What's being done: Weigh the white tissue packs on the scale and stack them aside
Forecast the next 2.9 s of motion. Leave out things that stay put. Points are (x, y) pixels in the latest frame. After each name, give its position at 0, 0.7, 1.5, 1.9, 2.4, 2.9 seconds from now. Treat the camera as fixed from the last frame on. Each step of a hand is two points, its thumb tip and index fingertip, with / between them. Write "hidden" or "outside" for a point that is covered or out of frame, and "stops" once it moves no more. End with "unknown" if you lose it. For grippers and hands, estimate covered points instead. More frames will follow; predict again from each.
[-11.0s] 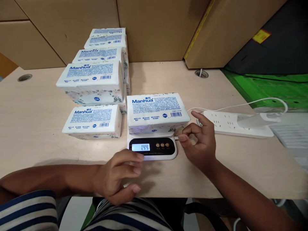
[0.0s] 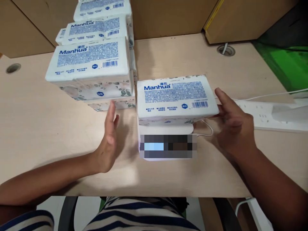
white Manhua tissue pack: (176, 101) (176, 101) (176, 101) (175, 106) (165, 210) outside
left hand: (111, 142)/(114, 105) (105, 131)/(118, 104) (114, 132)/(124, 107) (132, 142)/(137, 113) outside (20, 120)/outside
right hand: (226, 122)/(216, 87) (240, 120)/(222, 84) (220, 128)/(238, 83) (178, 133)/(220, 85) unknown

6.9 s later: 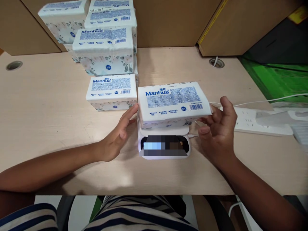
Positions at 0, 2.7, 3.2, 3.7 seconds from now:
white Manhua tissue pack: (173, 106) (83, 80) (68, 66) (68, 66)
white Manhua tissue pack: (112, 92) (112, 92) (112, 92) (113, 103)
right hand: (196, 128)/(221, 96) (29, 72)/(35, 62) (114, 88)/(122, 86) (117, 101)/(122, 90)

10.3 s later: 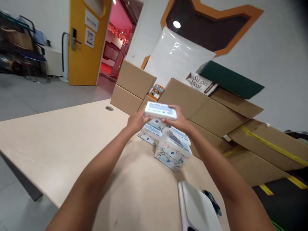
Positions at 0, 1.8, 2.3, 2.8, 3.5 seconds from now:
white Manhua tissue pack: (160, 113) (153, 120) stops
white Manhua tissue pack: (174, 148) (178, 146) (223, 167) (216, 202) (222, 203)
right hand: (161, 119)/(168, 103) (187, 150)/(181, 152) (238, 188)/(234, 178) (227, 225)/(234, 200) (225, 224)/(222, 196)

